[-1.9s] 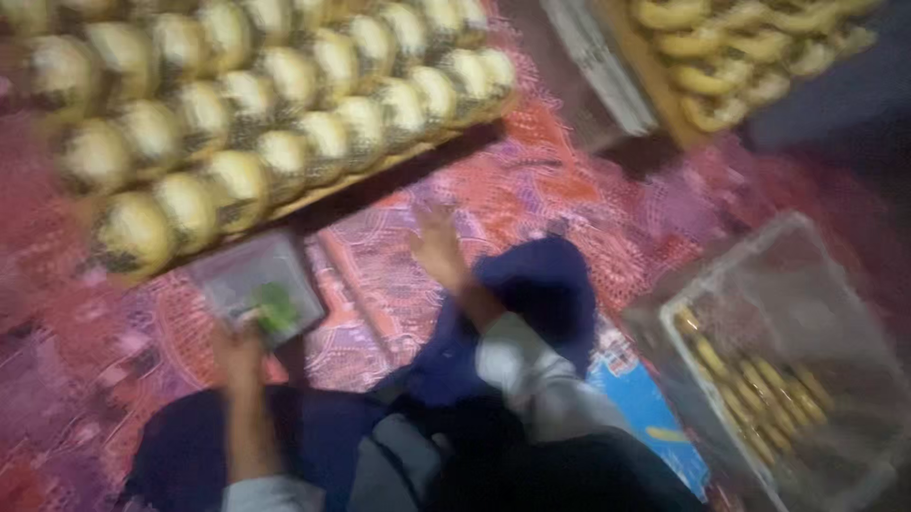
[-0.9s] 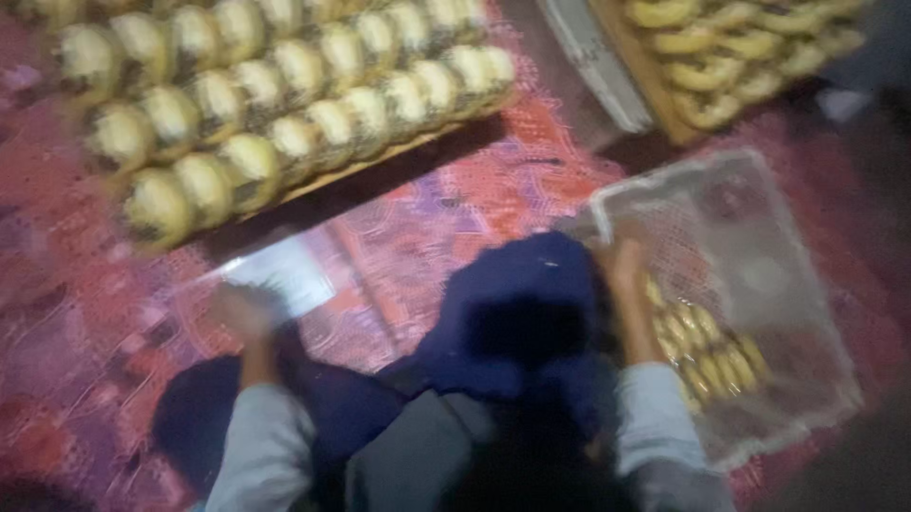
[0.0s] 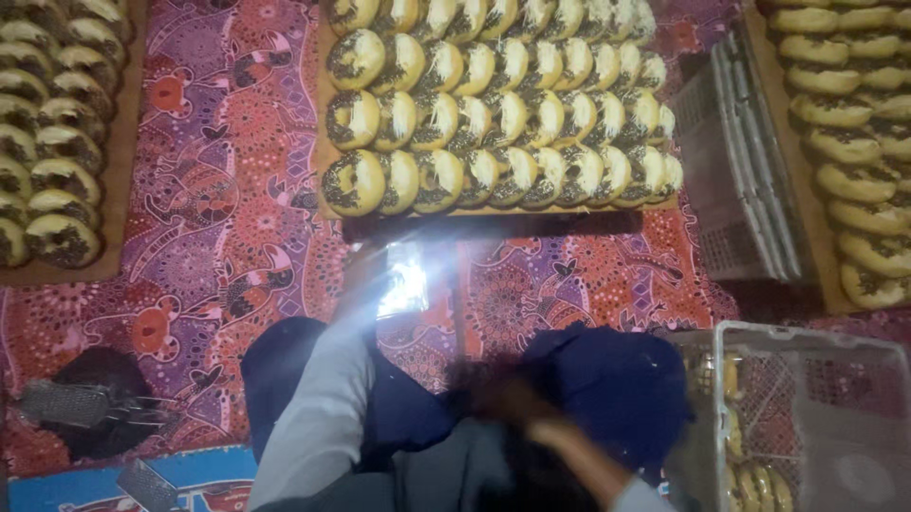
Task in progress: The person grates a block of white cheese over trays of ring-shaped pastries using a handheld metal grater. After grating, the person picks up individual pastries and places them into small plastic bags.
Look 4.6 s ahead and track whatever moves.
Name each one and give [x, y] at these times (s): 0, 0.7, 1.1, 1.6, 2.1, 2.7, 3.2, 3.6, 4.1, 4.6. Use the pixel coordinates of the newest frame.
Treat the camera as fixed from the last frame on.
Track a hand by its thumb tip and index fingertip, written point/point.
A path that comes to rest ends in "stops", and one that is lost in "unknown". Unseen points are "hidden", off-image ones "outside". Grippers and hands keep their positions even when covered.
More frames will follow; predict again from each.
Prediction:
stack of clear plastic bags: [399, 280] [377, 274] [372, 287] stops
chocolate and cheese ring pastry: [353, 182] [353, 182] [353, 182] [372, 162] [341, 251] [350, 259] [307, 432] [303, 429] [309, 425] [274, 446]
clear bag with green logo: hidden hidden [305, 271] [249, 242] [280, 248] [327, 276] [248, 487] [251, 484] [269, 457] [225, 490]
left hand: [387, 261]/[387, 250] [344, 260]/[336, 241] [322, 239]/[318, 215] [226, 226]/[267, 204] [252, 256]/[286, 201] [385, 313]/[376, 294] [282, 398]/[298, 383] [293, 401]/[298, 385] [301, 423]/[302, 411] [273, 418]/[275, 411]
right hand: [487, 418]/[480, 402] [386, 295]/[380, 269] [337, 300]/[323, 274] [373, 188]/[383, 123] [335, 292]/[364, 223] [357, 286]/[376, 235] [329, 428]/[301, 425] [300, 410]/[272, 387] [350, 432]/[341, 382] [298, 399]/[277, 379]

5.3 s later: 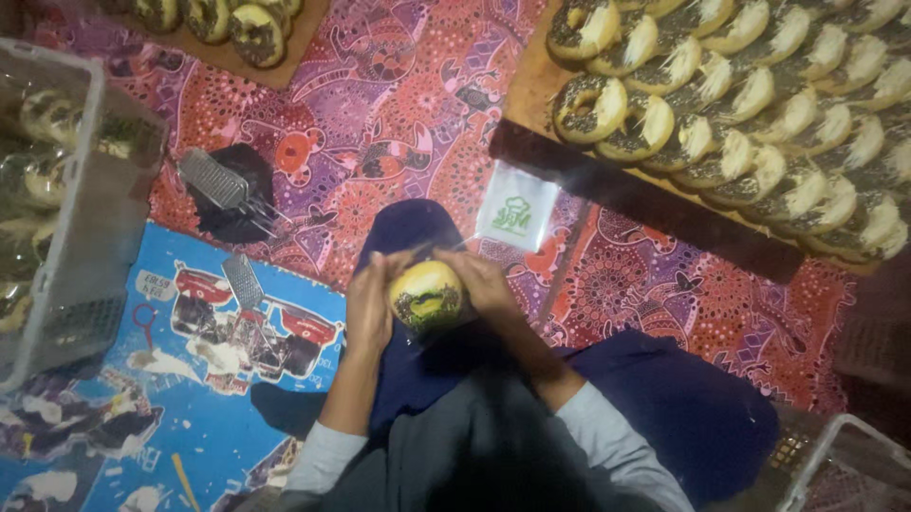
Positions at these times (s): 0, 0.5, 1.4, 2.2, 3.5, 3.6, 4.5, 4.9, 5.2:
chocolate and cheese ring pastry: [426, 294] [433, 257] [563, 238] stops
chocolate and cheese ring pastry: [589, 110] [589, 110] [589, 110] [589, 110] [589, 110] [554, 66] [534, 145] [520, 123] [497, 135]
clear bag with green logo: [426, 294] [432, 263] [563, 238] stops
clear bag with green logo: hidden hidden [502, 176] [498, 117] [456, 120] [452, 115] [479, 124] [512, 128] [501, 147]
left hand: [377, 255]/[405, 257] [405, 270]/[401, 285] [484, 182]/[475, 138] [501, 172]/[515, 162] [439, 89]/[453, 78] [420, 84]/[450, 74] [429, 95]/[458, 60] [514, 165]/[500, 139] [514, 203]/[512, 176]
right hand: [454, 262]/[436, 255] [465, 266]/[466, 269] [506, 164]/[519, 131] [515, 166]/[515, 125] [537, 126]/[589, 50] [534, 123]/[596, 36] [510, 180]/[562, 132] [498, 146]/[553, 104] [490, 167]/[527, 117]

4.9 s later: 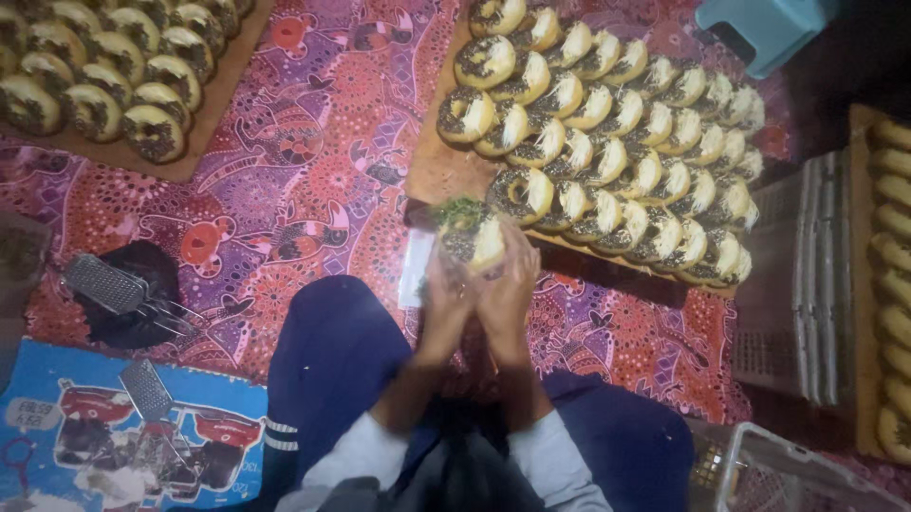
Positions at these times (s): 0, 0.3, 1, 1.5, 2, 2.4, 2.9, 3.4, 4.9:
chocolate and cheese ring pastry: [473, 239] [451, 253] [343, 425] [392, 399] [398, 363] [401, 361] [543, 330] stops
chocolate and cheese ring pastry: [520, 195] [520, 195] [520, 195] [520, 195] [520, 195] [520, 195] [520, 195] [520, 195] [542, 256]
clear bag with green logo: [465, 232] [456, 251] [360, 405] [402, 390] [398, 363] [397, 364] [542, 330] stops
clear bag with green logo: hidden hidden hidden hidden hidden hidden hidden [485, 285] [454, 252]
left hand: [471, 275]/[454, 246] [474, 313]/[470, 288] [339, 387]/[348, 373] [388, 418]/[375, 393] [346, 397]/[349, 410] [370, 386]/[372, 389] [475, 277]/[472, 274] [475, 280]/[469, 278] [397, 221]/[428, 208]
right hand: [454, 260]/[502, 221] [448, 279]/[479, 231] [339, 414]/[327, 396] [410, 417]/[409, 374] [450, 361]/[444, 359] [455, 365]/[454, 349] [554, 319]/[576, 302] [469, 277]/[472, 266] [529, 284]/[563, 238]

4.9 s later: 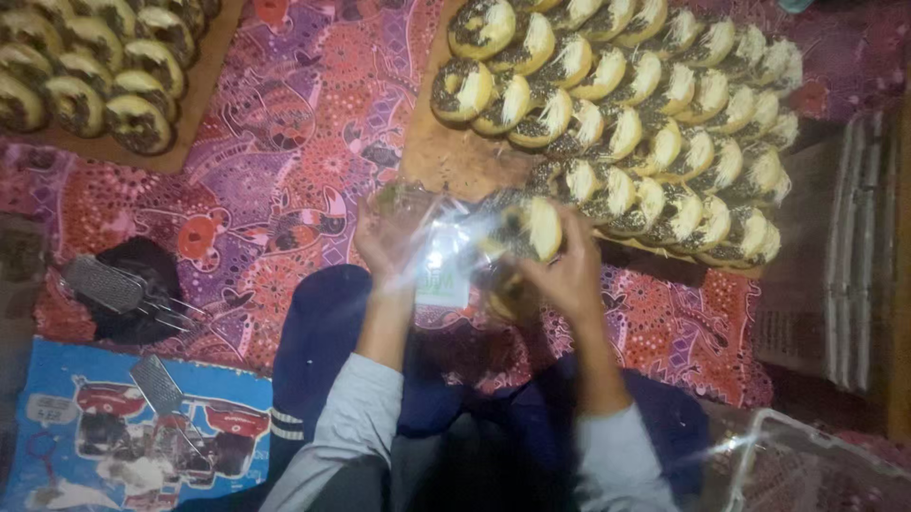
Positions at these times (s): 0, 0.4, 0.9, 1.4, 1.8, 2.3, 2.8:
chocolate and cheese ring pastry: [518, 229] [449, 220] [387, 307] [352, 395] [366, 386] [387, 381] [383, 333]
clear bag with green logo: [424, 225] [438, 212] [392, 313] [346, 404] [371, 382] [385, 387] [382, 340]
left hand: [357, 194]/[390, 177] [424, 231]/[434, 211] [415, 362]/[417, 337] [335, 371]/[340, 357] [345, 405]/[350, 379] [347, 367]/[364, 364] [350, 373]/[351, 381]
right hand: [504, 260]/[541, 205] [437, 255]/[480, 202] [419, 339]/[411, 315] [321, 422]/[320, 391] [424, 374]/[407, 361] [406, 354]/[400, 350] [441, 334]/[444, 327]

